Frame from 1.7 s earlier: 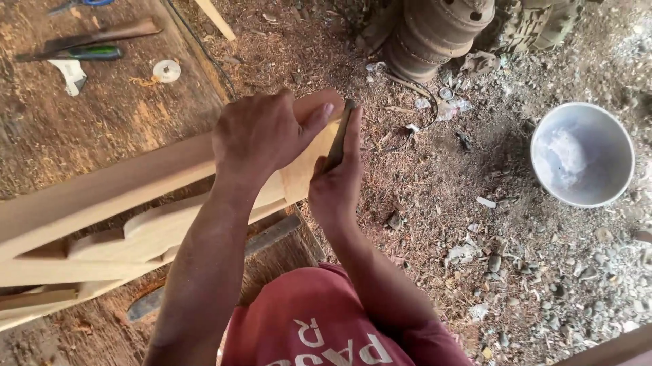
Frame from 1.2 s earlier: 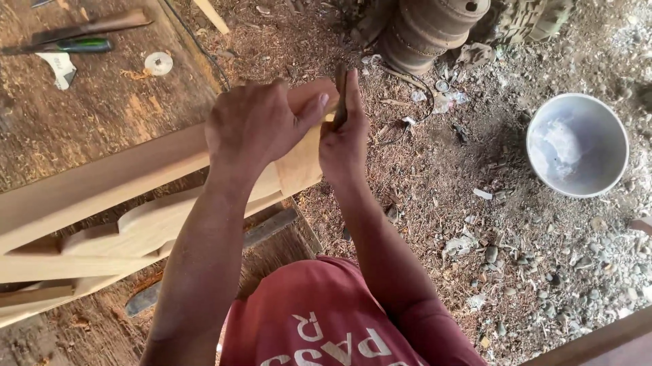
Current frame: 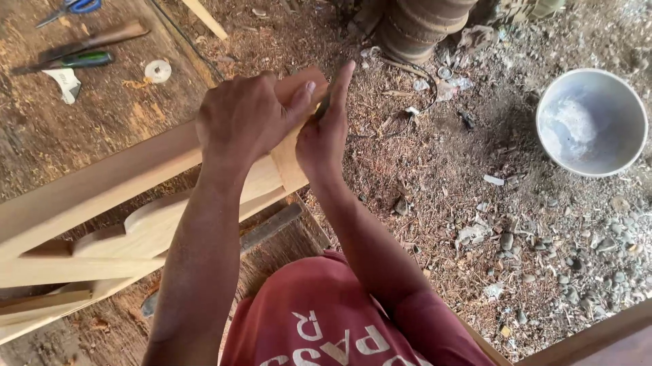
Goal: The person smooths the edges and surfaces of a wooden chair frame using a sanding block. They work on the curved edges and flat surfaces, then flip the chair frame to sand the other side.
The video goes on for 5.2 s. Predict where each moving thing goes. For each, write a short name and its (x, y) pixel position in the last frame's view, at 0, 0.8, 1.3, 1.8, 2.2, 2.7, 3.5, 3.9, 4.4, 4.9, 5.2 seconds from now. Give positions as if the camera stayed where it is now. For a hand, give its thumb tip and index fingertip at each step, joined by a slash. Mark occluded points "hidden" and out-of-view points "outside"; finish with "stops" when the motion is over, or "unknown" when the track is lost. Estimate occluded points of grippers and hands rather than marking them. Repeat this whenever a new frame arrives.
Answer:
wooden chair frame: (138, 224) (136, 225) (138, 233) (138, 235) (135, 233) (140, 229) (146, 215) (164, 213) (155, 213) (151, 215) (148, 213)
dark sanding block: (322, 108) (308, 133) (332, 106) (315, 139) (317, 130) (326, 81) (328, 108) (341, 111) (344, 113) (344, 116) (346, 119)
left hand: (311, 91)/(265, 100) (310, 92)/(264, 101) (316, 99)/(269, 102) (314, 109)/(269, 115) (314, 99)/(268, 102) (309, 87)/(266, 108) (308, 88)/(266, 111) (322, 113)/(275, 122) (321, 110)/(275, 113) (326, 114)/(275, 108) (325, 111)/(274, 101)
right hand: (313, 104)/(355, 65) (300, 150)/(338, 101) (324, 123)/(351, 76) (319, 122)/(356, 76) (316, 143)/(344, 91) (331, 109)/(326, 50) (331, 136)/(334, 73) (345, 128)/(330, 70) (343, 134)/(337, 70) (341, 133)/(335, 73) (343, 137)/(334, 80)

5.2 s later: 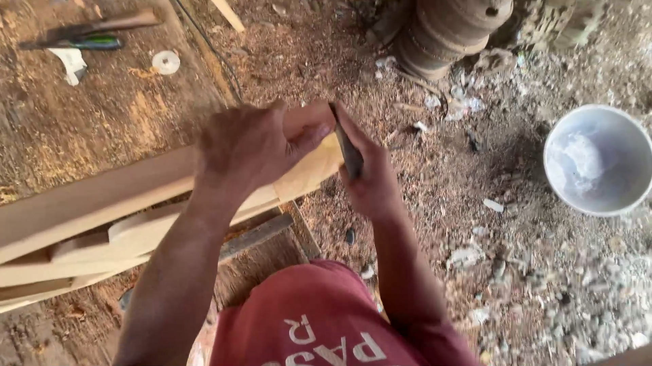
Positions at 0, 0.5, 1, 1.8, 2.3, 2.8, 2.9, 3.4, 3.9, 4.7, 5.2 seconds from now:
wooden chair frame: (127, 226) (136, 227) (186, 193) (263, 200) (259, 202) (255, 219) (253, 219) (250, 220) (168, 216) (82, 233) (67, 227)
dark sanding block: (347, 147) (342, 140) (377, 187) (339, 144) (369, 157) (352, 140) (355, 164) (336, 145) (336, 126) (344, 101) (335, 168)
left hand: (327, 138)/(276, 118) (322, 137)/(274, 133) (319, 138)/(281, 136) (309, 146)/(275, 141) (312, 142)/(276, 135) (316, 146)/(286, 134) (320, 146)/(287, 134) (321, 144)/(278, 141) (320, 152)/(272, 143) (316, 156)/(284, 138) (325, 137)/(278, 130)
right hand: (343, 165)/(340, 107) (348, 168)/(335, 99) (377, 224)/(368, 153) (347, 174)/(333, 97) (412, 173)/(343, 125) (393, 170)/(329, 108) (398, 186)/(333, 127) (363, 142)/(326, 110) (339, 205)/(330, 117) (327, 155)/(331, 97) (330, 210)/(346, 137)

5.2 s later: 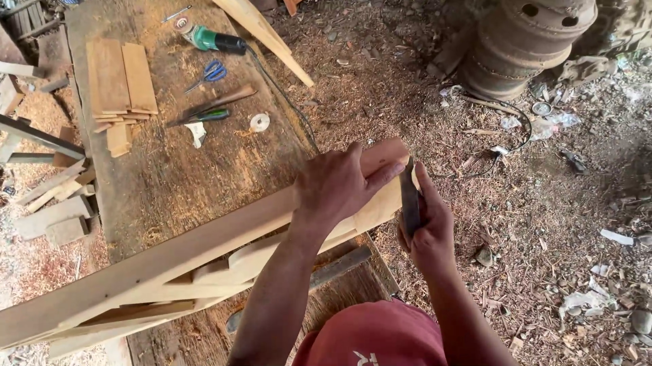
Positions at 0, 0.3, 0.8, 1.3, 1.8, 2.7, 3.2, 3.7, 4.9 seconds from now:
wooden chair frame: (209, 252) (213, 254) (222, 252) (212, 257) (212, 257) (245, 251) (255, 248) (256, 250) (235, 256)
dark sanding block: (410, 198) (418, 195) (403, 183) (417, 194) (408, 178) (401, 190) (403, 169) (407, 171) (408, 171)
right hand: (408, 238)/(419, 168) (407, 191)/(404, 151) (416, 198)/(418, 156) (410, 211)/(405, 161) (402, 176)/(396, 142) (398, 211)/(402, 162) (406, 196)/(402, 152) (412, 205)/(401, 163) (414, 188)/(405, 165)

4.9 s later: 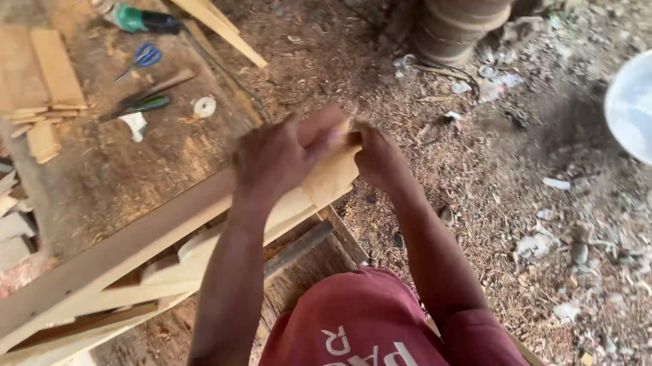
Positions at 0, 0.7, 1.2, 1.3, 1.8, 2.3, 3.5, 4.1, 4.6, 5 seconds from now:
wooden chair frame: (173, 244) (201, 239) (206, 233) (206, 231) (203, 228) (200, 225) (198, 222) (190, 233) (195, 235) (196, 234)
dark sanding block: (352, 137) (370, 133) (359, 142) (354, 139) (372, 141) (358, 132) (320, 147) (324, 150) (373, 138) (380, 151)
left hand: (335, 140)/(297, 136) (329, 141)/(289, 146) (328, 136)/(289, 142) (327, 135)/(288, 140) (327, 131)/(284, 136) (321, 122)/(281, 133) (321, 116)/(280, 130) (324, 120)/(286, 139) (328, 129)/(287, 139) (339, 146)/(290, 149)
right hand: (359, 154)/(349, 132) (368, 172)/(363, 129) (348, 194)/(350, 139) (344, 191)/(347, 130) (367, 181)/(358, 129) (352, 186)/(358, 133) (311, 171)/(340, 121) (314, 180)/(346, 122) (370, 164)/(369, 127) (384, 160)/(375, 135)

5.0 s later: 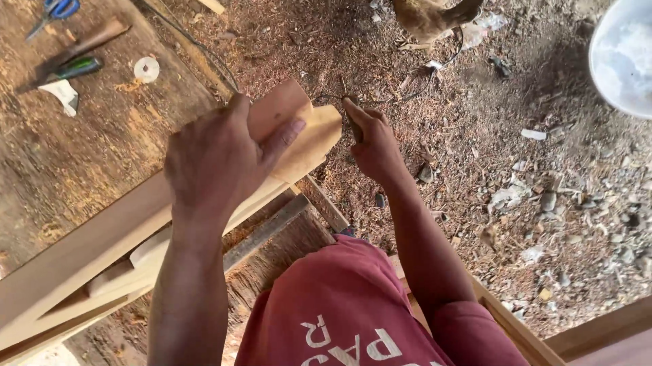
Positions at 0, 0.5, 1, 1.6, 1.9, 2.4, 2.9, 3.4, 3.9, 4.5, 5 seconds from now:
wooden chair frame: (132, 249) (66, 288) (58, 307) (76, 293) (91, 266) (136, 241) (155, 221) (293, 156) (293, 150) (307, 134) (276, 148)
dark sanding block: (354, 120) (369, 135) (379, 126) (377, 124) (378, 137) (379, 164) (347, 137) (365, 96) (350, 109) (368, 80) (350, 110)
left hand: (302, 126)/(244, 130) (302, 135)/(263, 110) (304, 145)/(266, 139) (303, 133)/(276, 140) (294, 119)/(276, 108) (351, 166)/(313, 163) (302, 123)/(233, 140) (262, 201)/(225, 153) (273, 183)/(228, 154) (289, 160)/(251, 134) (298, 173)/(274, 161)
right hand: (359, 131)/(348, 101) (371, 135)/(354, 138) (362, 109)/(354, 101) (360, 115)/(354, 108) (378, 131)/(373, 131) (380, 157)/(363, 138) (347, 130)/(327, 120) (362, 149)/(359, 98) (364, 148)/(338, 106) (374, 70)/(334, 111) (374, 123)/(332, 116)

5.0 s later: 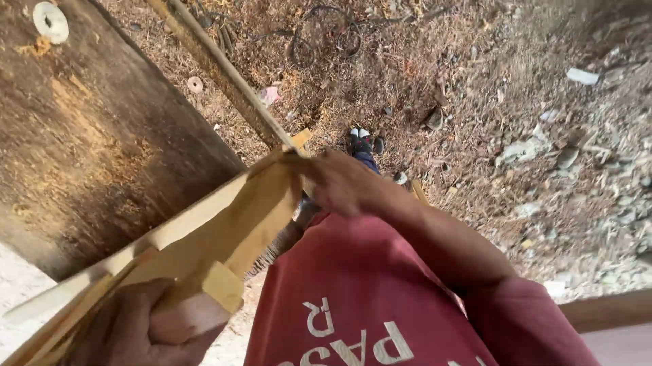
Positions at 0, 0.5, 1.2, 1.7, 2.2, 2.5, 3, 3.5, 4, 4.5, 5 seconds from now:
wooden chair frame: (178, 254) (149, 270) (129, 265) (128, 272) (125, 280) (123, 286) (107, 291) (11, 344) (38, 346) (63, 319) (49, 319)
dark sanding block: (295, 158) (287, 195) (250, 189) (270, 180) (196, 251) (235, 239) (202, 264) (252, 162) (248, 156) (246, 148) (263, 130)
left hand: (209, 283)/(171, 284) (205, 339)/(206, 315) (191, 323)/(189, 303) (183, 333)/(186, 308) (187, 312)/(184, 309) (233, 295)/(190, 303) (247, 293)/(173, 310) (154, 209)/(136, 238) (147, 195)/(138, 240) (156, 157)/(130, 216) (138, 150)/(127, 214)
right hand: (322, 186)/(275, 158) (330, 222)/(278, 203) (277, 219)/(255, 202) (300, 211)/(257, 187) (262, 314)/(206, 250) (285, 235)/(231, 266) (276, 244)/(191, 263) (313, 189)/(261, 163) (285, 178)/(236, 175) (300, 158)/(239, 165) (317, 138)/(253, 133)

